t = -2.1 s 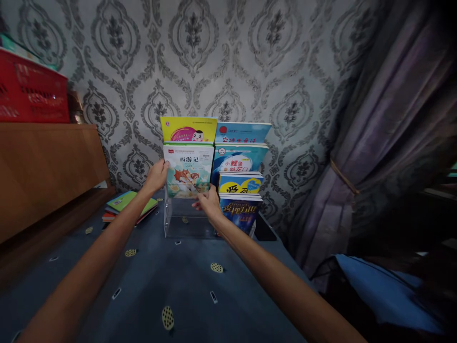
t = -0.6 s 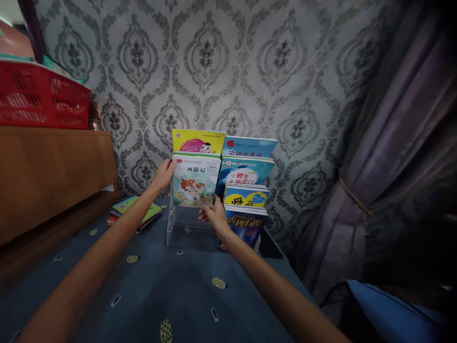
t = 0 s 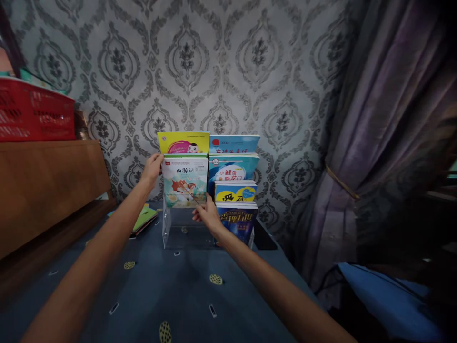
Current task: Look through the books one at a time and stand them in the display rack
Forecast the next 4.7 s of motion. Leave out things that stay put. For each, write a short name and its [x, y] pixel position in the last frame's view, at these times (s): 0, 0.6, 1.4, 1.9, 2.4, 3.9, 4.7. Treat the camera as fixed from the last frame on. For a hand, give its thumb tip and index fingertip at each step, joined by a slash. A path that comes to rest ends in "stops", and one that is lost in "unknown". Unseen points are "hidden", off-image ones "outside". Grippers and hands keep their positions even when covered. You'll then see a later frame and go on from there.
green paperback with guitar boy cover: [140, 215] [140, 215] [140, 215] [140, 215] [134, 214] [132, 221] [122, 252]
left hand: [165, 153]/[165, 160] [154, 204]/[159, 203] [149, 229]/[155, 227] [151, 232]/[157, 229] [144, 228]/[142, 218] [129, 238]/[136, 226] [107, 275]/[125, 257]
right hand: [195, 205]/[203, 191] [182, 246]/[182, 229] [178, 261]/[181, 262] [176, 261]/[179, 263] [178, 266]/[174, 266] [181, 272]/[172, 269] [181, 273]/[172, 270]

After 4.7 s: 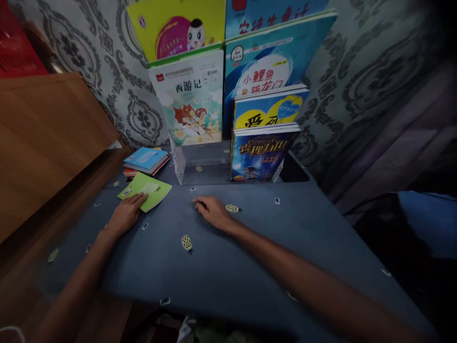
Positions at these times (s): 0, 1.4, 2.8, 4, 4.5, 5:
green paperback with guitar boy cover: [145, 191] [231, 223] [248, 235] [247, 234] [249, 237] [256, 236]
left hand: [136, 208]/[148, 195] [240, 256]/[247, 244] [244, 226]/[249, 222] [231, 202]/[230, 198] [264, 205]/[268, 200] [281, 255]/[283, 232]
right hand: [198, 205]/[190, 203] [248, 200]/[240, 196] [264, 218]/[259, 217] [264, 206]/[259, 203] [272, 202]/[259, 196] [275, 202]/[262, 189]

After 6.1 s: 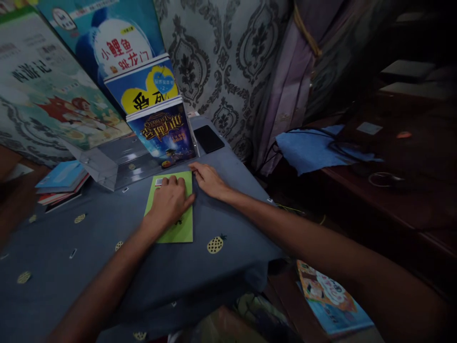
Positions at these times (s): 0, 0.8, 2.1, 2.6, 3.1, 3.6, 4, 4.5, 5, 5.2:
green paperback with guitar boy cover: [170, 206] [156, 211] [155, 210] [159, 208] [160, 208] [156, 207] [154, 208] [152, 208] stops
left hand: [191, 194]/[181, 188] [183, 198]/[177, 201] [170, 195]/[171, 187] [172, 194]/[170, 183] [171, 196]/[171, 185] [167, 239]/[177, 205] [163, 241]/[170, 217] [164, 238]/[170, 223] [160, 233]/[169, 223] [160, 234]/[168, 224]
right hand: [197, 174]/[186, 167] [196, 177]/[185, 172] [186, 186]/[177, 182] [178, 177]/[168, 174] [182, 180]/[177, 181] [182, 179]/[177, 180] [179, 182]/[175, 181] [177, 191]/[170, 189] [165, 215]/[161, 220] [164, 222]/[162, 222]

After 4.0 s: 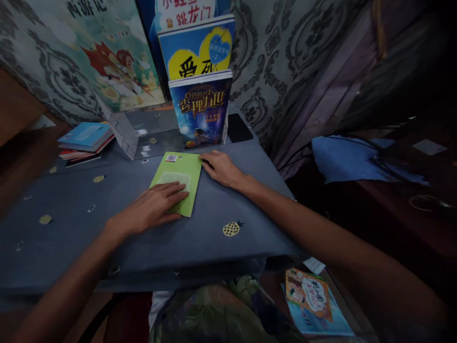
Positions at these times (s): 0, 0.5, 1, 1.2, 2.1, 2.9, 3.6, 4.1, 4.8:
green paperback with guitar boy cover: [174, 182] [174, 181] [174, 182] [175, 183] [176, 182] [170, 184] [168, 186] [166, 198] [169, 221]
left hand: [180, 214]/[189, 195] [184, 211]/[189, 200] [182, 206]/[190, 199] [182, 207]/[188, 200] [169, 222]/[167, 199] [194, 202]/[205, 193] [184, 222]/[194, 205] [166, 238]/[170, 198] [155, 268]/[173, 249]
right hand: [203, 163]/[198, 162] [200, 171]/[192, 168] [190, 190]/[184, 194] [188, 197]/[184, 197] [200, 209]/[196, 211] [212, 174]/[195, 168] [205, 182]/[193, 175] [201, 223]/[192, 206] [213, 278]/[195, 265]

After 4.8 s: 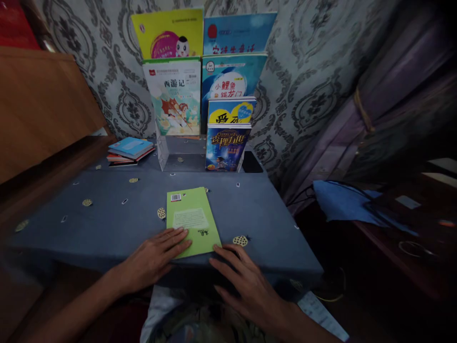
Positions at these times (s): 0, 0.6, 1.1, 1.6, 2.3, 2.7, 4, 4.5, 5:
green paperback with guitar boy cover: [191, 220] [190, 222] [191, 229] [193, 180] [200, 197] [201, 198] [190, 200] stops
left hand: [171, 259]/[194, 241] [162, 256]/[190, 243] [165, 251]/[180, 230] [176, 167]/[179, 170] [186, 183]/[187, 182] [187, 183]/[190, 178] [218, 195]/[210, 190] [216, 191]/[210, 193] [216, 189]/[210, 193]
right hand: [222, 277]/[209, 260] [219, 260]/[201, 245] [223, 242]/[206, 232] [208, 191]/[215, 202] [214, 195]/[222, 203] [192, 189]/[187, 182] [221, 176]/[215, 174] [223, 174]/[216, 173] [224, 172]/[218, 171]

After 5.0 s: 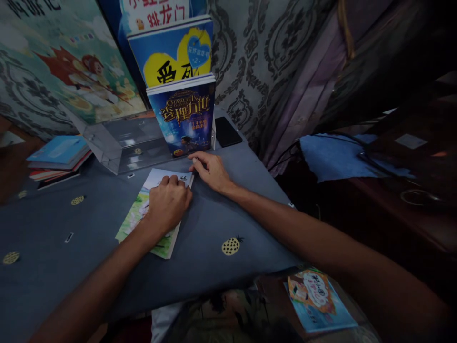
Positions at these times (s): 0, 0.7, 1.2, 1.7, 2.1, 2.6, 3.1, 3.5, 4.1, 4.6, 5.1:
green paperback with guitar boy cover: [157, 211] [160, 210] [163, 202] [160, 200] [159, 201] [159, 192] stops
left hand: [186, 186]/[181, 191] [180, 193]/[180, 189] [177, 186]/[177, 179] [183, 223]/[188, 212] [181, 233]/[186, 218] [182, 218]/[186, 208] [181, 218]/[187, 208] [180, 220]/[184, 212] [168, 225]/[174, 207] [153, 188]/[150, 177] [169, 173]/[171, 165]
right hand: [192, 160]/[184, 159] [187, 175]/[182, 173] [185, 172]/[173, 166] [183, 175]/[171, 168] [180, 180]/[171, 174] [186, 187]/[176, 186] [185, 196]/[177, 196] [181, 208]/[177, 209] [177, 214]/[180, 217] stops

